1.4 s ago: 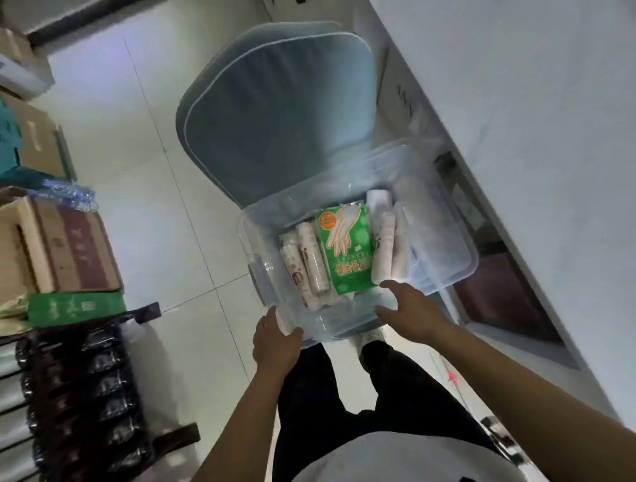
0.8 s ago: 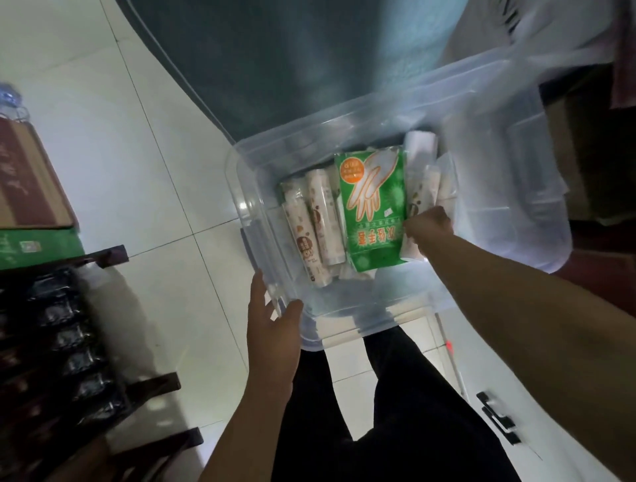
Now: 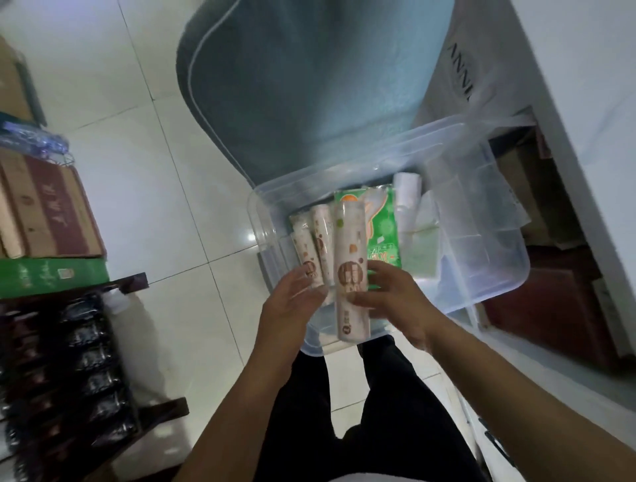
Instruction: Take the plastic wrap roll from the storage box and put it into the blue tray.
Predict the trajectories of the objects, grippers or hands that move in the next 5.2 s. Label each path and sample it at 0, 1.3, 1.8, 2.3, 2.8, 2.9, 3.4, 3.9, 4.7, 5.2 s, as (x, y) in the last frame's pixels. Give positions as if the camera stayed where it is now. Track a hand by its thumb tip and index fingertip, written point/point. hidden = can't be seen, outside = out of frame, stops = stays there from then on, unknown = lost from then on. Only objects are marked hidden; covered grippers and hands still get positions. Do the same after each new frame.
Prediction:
printed plastic wrap roll: (352, 270) (204, 349) (208, 296) (307, 472) outside outside outside outside outside outside
printed plastic wrap roll: (324, 244) (321, 237) (337, 297) outside outside outside hidden hidden outside outside
left hand: (323, 290)/(313, 268) (211, 346)/(212, 327) (219, 296)/(218, 269) outside/(314, 397) outside outside outside outside outside unknown
right hand: (351, 297)/(351, 270) (316, 249)/(330, 236) (324, 323)/(339, 285) outside outside outside unknown

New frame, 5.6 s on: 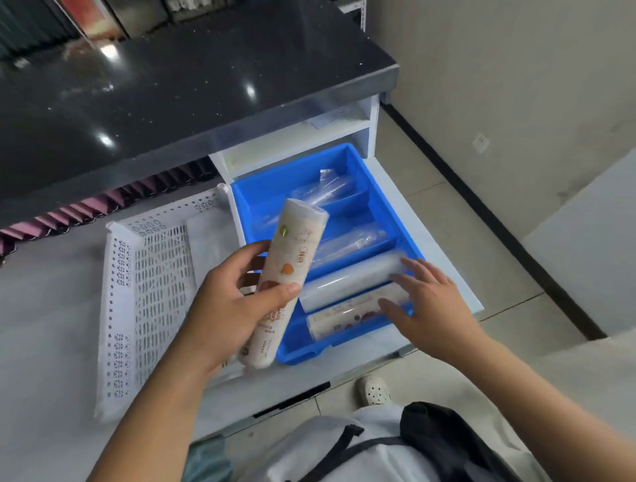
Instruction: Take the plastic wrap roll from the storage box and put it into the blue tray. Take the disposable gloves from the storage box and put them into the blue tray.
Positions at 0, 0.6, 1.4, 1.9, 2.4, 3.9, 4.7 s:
printed plastic wrap roll: (284, 282) (373, 284) (367, 284) (356, 287) (356, 287) hidden hidden
left hand: (296, 289)/(286, 244) (377, 291)/(374, 256) (354, 289)/(345, 247) (300, 267)/(315, 282) (307, 282)/(290, 276) outside outside
right hand: (379, 298)/(385, 275) (434, 306)/(429, 268) (385, 311)/(378, 266) (389, 300)/(383, 268) (382, 297)/(381, 266) outside outside

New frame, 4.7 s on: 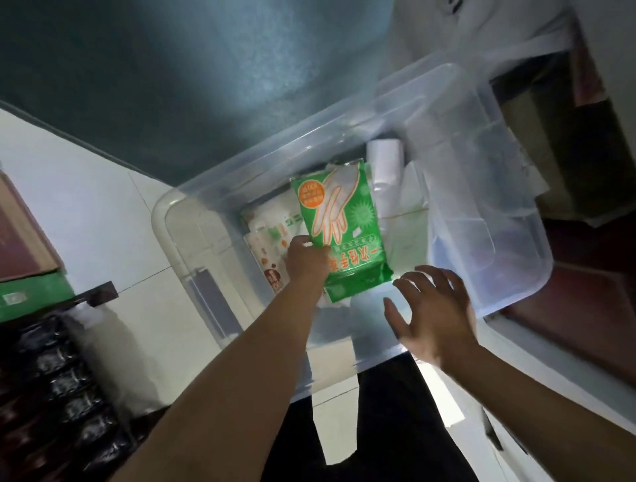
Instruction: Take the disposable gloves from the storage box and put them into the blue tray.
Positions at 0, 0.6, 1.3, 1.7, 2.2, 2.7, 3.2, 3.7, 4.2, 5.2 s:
green disposable glove pack: (341, 229) (305, 277) (369, 307) (443, 288) hidden hidden hidden hidden hidden hidden
green disposable glove pack: hidden (347, 227) (347, 227) (351, 224) (365, 292) (441, 391) hidden hidden hidden outside
left hand: (328, 248)/(315, 238) (296, 274)/(297, 278) (305, 235)/(304, 226) (326, 237)/(322, 236) (324, 280)/(313, 273) (245, 321)/(198, 235) unknown
right hand: (392, 300)/(402, 292) (357, 283)/(334, 240) (444, 332)/(425, 324) (515, 346)/(504, 329) outside unknown

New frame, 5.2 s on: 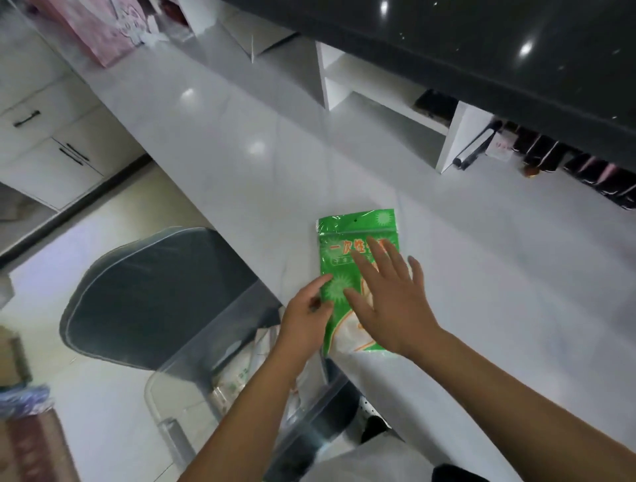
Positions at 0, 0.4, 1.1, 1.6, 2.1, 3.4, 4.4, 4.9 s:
green disposable glove pack: (360, 281) (363, 281) (355, 349) outside hidden outside hidden hidden
left hand: (330, 302)/(336, 272) (328, 305)/(321, 284) (338, 356)/(329, 323) outside outside outside outside outside
right hand: (351, 289)/(357, 251) (332, 281)/(338, 250) (419, 380)/(442, 345) outside unknown

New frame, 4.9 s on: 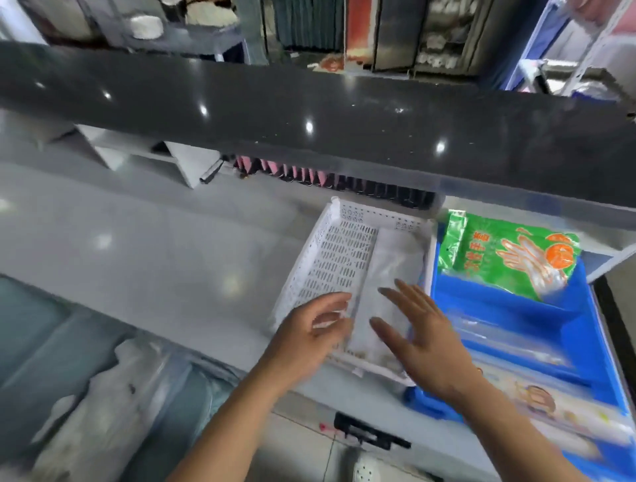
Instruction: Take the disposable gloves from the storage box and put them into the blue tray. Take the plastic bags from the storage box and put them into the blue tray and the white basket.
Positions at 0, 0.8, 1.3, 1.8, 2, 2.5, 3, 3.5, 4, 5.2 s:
white plastic bag bundle: hidden (108, 409) (108, 409) (108, 409) (108, 409) (117, 410) (86, 402) (57, 437) outside (139, 317)
clear plastic bag bundle: hidden (159, 365) (159, 365) (159, 365) (159, 365) (159, 365) (159, 365) (153, 369) (74, 381) (201, 289)
left hand: (346, 322)/(349, 295) outside (10, 456)/outside (89, 434)/(85, 426) (96, 425)/(96, 414) (112, 402)/(97, 402) (76, 406)/(74, 400) (41, 443)/(38, 431) outside (119, 308)/(124, 298)
right hand: (369, 322)/(374, 287) outside/(68, 467) (58, 431)/(73, 419) (116, 408)/(138, 406) (122, 405)/(136, 402) (122, 403)/(136, 397) (116, 400)/(128, 390) (149, 363)/(162, 358) (70, 387)/(74, 376) (170, 265)/(174, 243)

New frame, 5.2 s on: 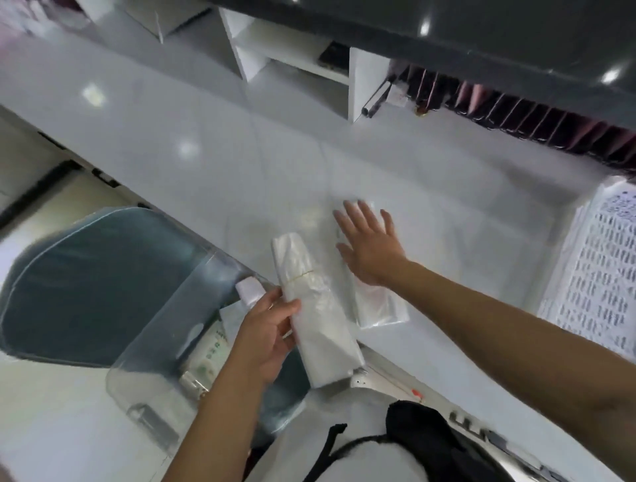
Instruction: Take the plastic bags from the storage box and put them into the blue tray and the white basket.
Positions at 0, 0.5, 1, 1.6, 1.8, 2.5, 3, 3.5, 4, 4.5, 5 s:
white plastic bag bundle: (316, 310) (353, 265) (363, 270) (387, 335) (423, 382) outside outside outside outside outside outside
clear plastic bag bundle: (375, 278) (383, 263) (386, 277) (418, 358) (456, 418) outside outside outside outside outside outside
left hand: (303, 304)/(299, 285) (342, 266)/(341, 247) (347, 274)/(353, 249) (389, 321)/(383, 316) (419, 393)/(417, 360) outside outside outside outside outside outside
right hand: (339, 241)/(340, 210) (386, 213)/(380, 206) (381, 264)/(380, 241) (415, 328)/(412, 331) (456, 376)/(440, 378) outside outside outside outside outside outside

